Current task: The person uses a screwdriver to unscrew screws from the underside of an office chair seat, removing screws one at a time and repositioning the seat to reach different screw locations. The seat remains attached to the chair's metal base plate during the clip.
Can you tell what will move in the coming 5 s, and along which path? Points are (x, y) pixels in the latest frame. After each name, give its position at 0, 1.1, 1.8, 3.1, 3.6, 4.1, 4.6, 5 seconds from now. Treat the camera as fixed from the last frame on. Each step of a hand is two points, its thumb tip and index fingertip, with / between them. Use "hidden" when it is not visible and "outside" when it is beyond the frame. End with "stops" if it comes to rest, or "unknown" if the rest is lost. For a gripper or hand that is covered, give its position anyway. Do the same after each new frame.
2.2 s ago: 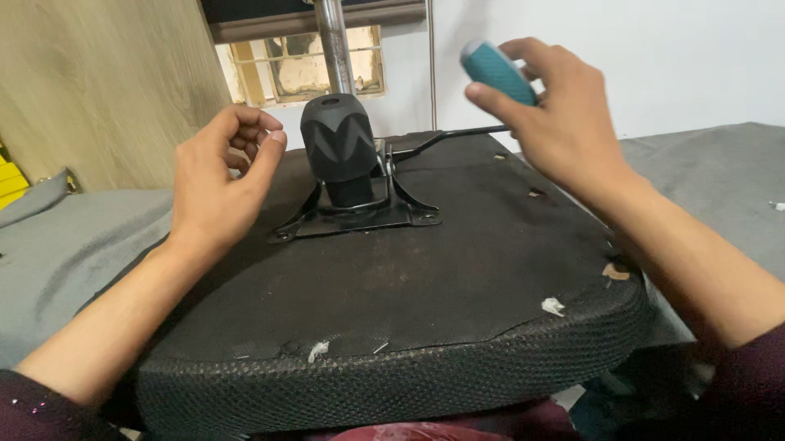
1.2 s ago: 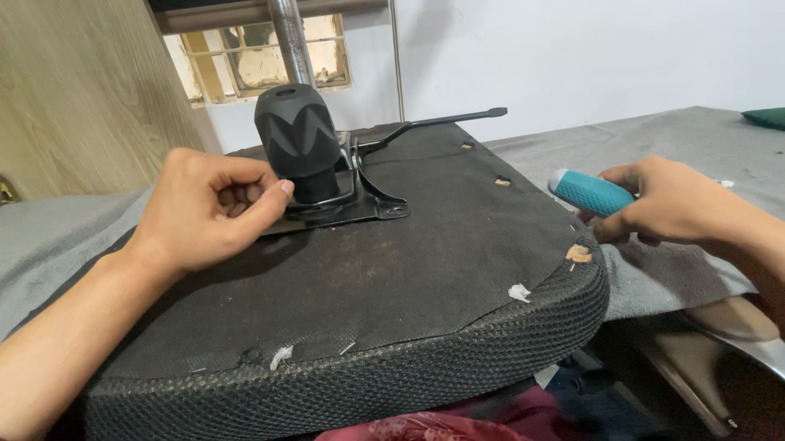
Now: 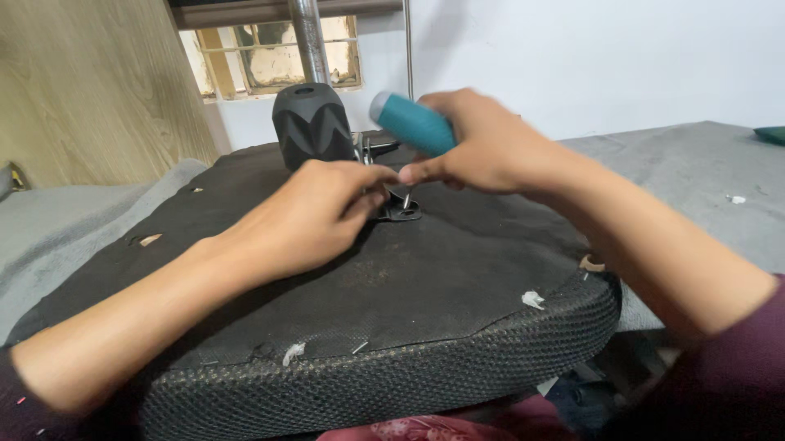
teal-handled screwdriver: (439, 138) (430, 146) (413, 32) (380, 41) (386, 47) (392, 49) (380, 46) (394, 47)
left hand: (380, 198)/(389, 189) (405, 204)/(388, 182) (403, 200)/(390, 173) (401, 198)/(391, 175) (403, 196)/(406, 173) (406, 192)/(402, 167) (396, 193)/(404, 167) (399, 188)/(403, 162)
right hand: (396, 183)/(409, 126) (396, 181)/(401, 159) outside (380, 2)/outside outside/(351, 1) (365, 2)/(384, 6) outside outside

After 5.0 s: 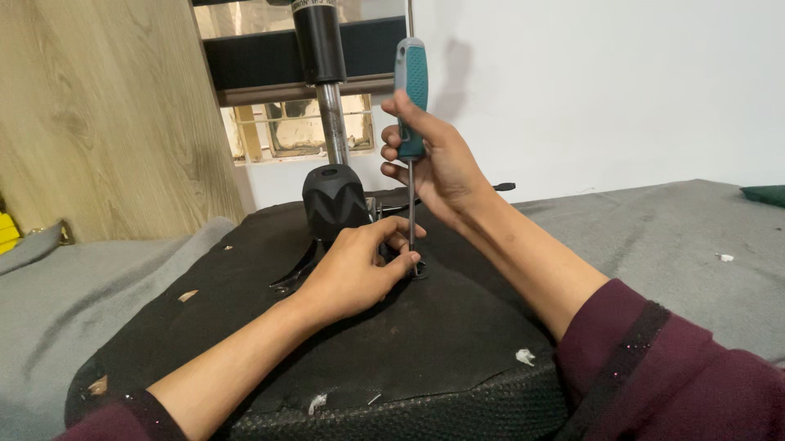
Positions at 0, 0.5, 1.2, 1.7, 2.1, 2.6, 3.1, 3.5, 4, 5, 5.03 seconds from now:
teal-handled screwdriver: (411, 146) (401, 146) (409, 142) (406, 146) (388, 149) stops
left hand: (414, 257)/(417, 234) (421, 256)/(415, 230) (415, 245)/(405, 241) (413, 236)/(408, 241) (411, 232)/(409, 238) (410, 232)/(412, 243) (412, 229)/(410, 231) (409, 228)/(411, 238) (411, 228)/(407, 238) (405, 234)/(413, 243) (405, 234)/(413, 243)
right hand: (404, 98)/(384, 109) (382, 118)/(382, 120) (423, 86)/(377, 102) (399, 103)/(377, 124) (392, 118)/(375, 136) (411, 105)/(373, 118) (403, 119)/(367, 134) (383, 133)/(362, 128) (387, 125)/(373, 135) (400, 116)/(379, 128) (401, 116)/(378, 127)

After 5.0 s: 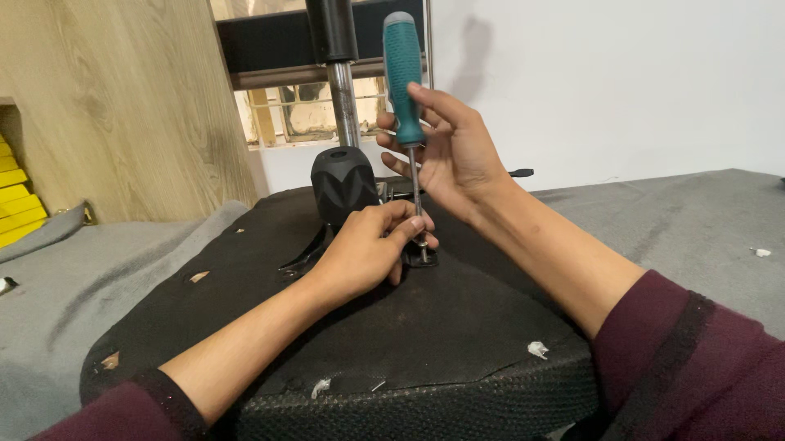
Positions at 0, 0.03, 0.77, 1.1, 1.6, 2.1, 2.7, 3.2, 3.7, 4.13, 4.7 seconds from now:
teal-handled screwdriver: (410, 131) (407, 131) (401, 132) (411, 133) (415, 135) (417, 134) (403, 135) (410, 138) (409, 139) (432, 137) (415, 140)
right hand: (417, 96)/(395, 109) (419, 95)/(394, 108) (412, 103)/(385, 113) (425, 106)/(392, 108) (426, 104)/(393, 103) (399, 111)/(394, 108) (402, 122)/(391, 108) (399, 124)/(395, 109) (425, 109)/(395, 109) (423, 99)/(394, 107) (402, 125)/(398, 119)

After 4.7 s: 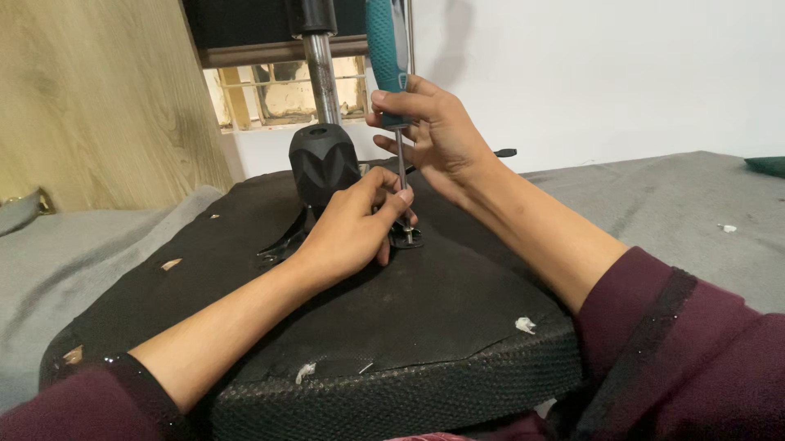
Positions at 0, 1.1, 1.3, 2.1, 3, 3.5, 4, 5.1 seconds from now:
left hand: (409, 192)/(403, 199) (402, 198)/(412, 202) (414, 205)/(411, 208) (407, 205)/(412, 191) (405, 203)/(414, 189) (405, 202)/(412, 193) (410, 205)/(414, 195) (409, 208)/(400, 181)
right hand: (380, 96)/(376, 90) (406, 74)/(371, 84) (384, 94)/(375, 95) (374, 102)/(371, 94) (387, 92)/(368, 97) (387, 84)/(369, 83) (375, 93)/(372, 96) (374, 92)/(366, 85)

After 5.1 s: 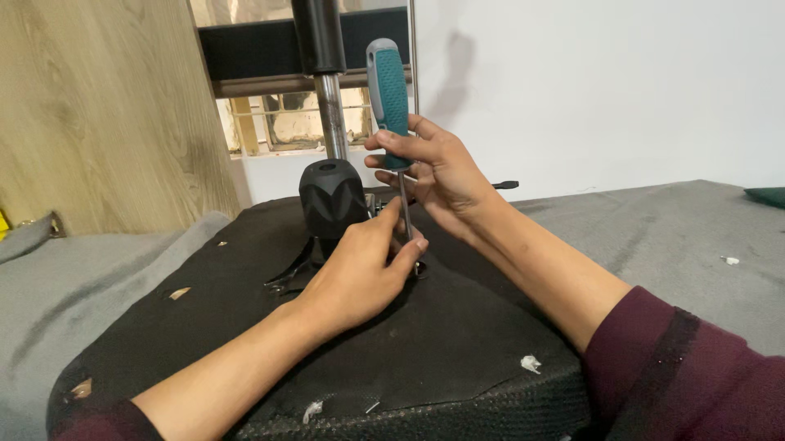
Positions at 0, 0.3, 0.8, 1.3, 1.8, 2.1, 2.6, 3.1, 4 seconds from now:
teal-handled screwdriver: (396, 154) (401, 156) (413, 152) (405, 152) (408, 154) (405, 155) (400, 156) (397, 155) (404, 157)
left hand: (418, 242)/(408, 215) (414, 217)/(399, 192) (422, 199)/(406, 199) (410, 195)/(416, 199) (417, 194)/(413, 202) (412, 196)/(421, 200) (408, 194)/(409, 203) stops
right hand: (386, 134)/(378, 126) (386, 135)/(384, 139) (405, 114)/(381, 127) (404, 123)/(383, 141) (394, 115)/(390, 125) (421, 121)/(377, 123) (396, 122)/(380, 145) (397, 117)/(390, 128) (391, 142)/(380, 135)

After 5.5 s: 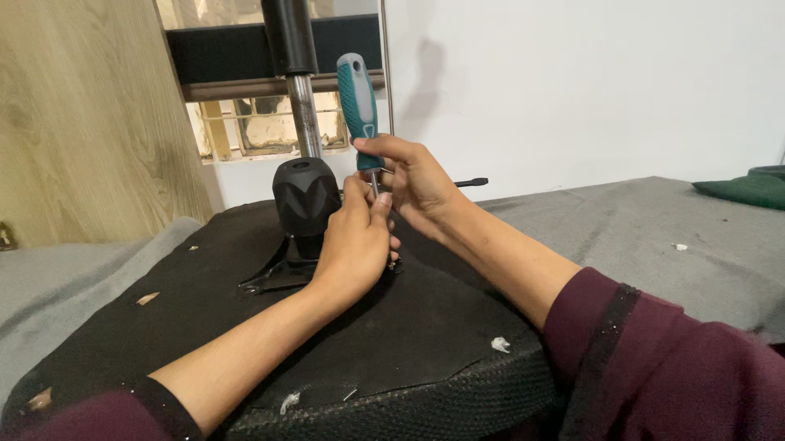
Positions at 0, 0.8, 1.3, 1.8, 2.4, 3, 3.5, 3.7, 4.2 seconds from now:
left hand: (385, 194)/(376, 199) (390, 211)/(378, 210) (397, 214)/(384, 208) (396, 218)/(385, 210) (390, 205)/(382, 215) (390, 212)/(381, 214) (390, 215)/(385, 218) (399, 218)/(387, 214) (391, 231)/(383, 219)
right hand: (361, 141)/(363, 157) (365, 138)/(360, 141) (390, 138)/(350, 135) (361, 142)/(371, 144) (353, 138)/(347, 145) (358, 146)/(354, 153) (383, 134)/(347, 137) (363, 138)/(355, 143) (388, 129)/(350, 138)

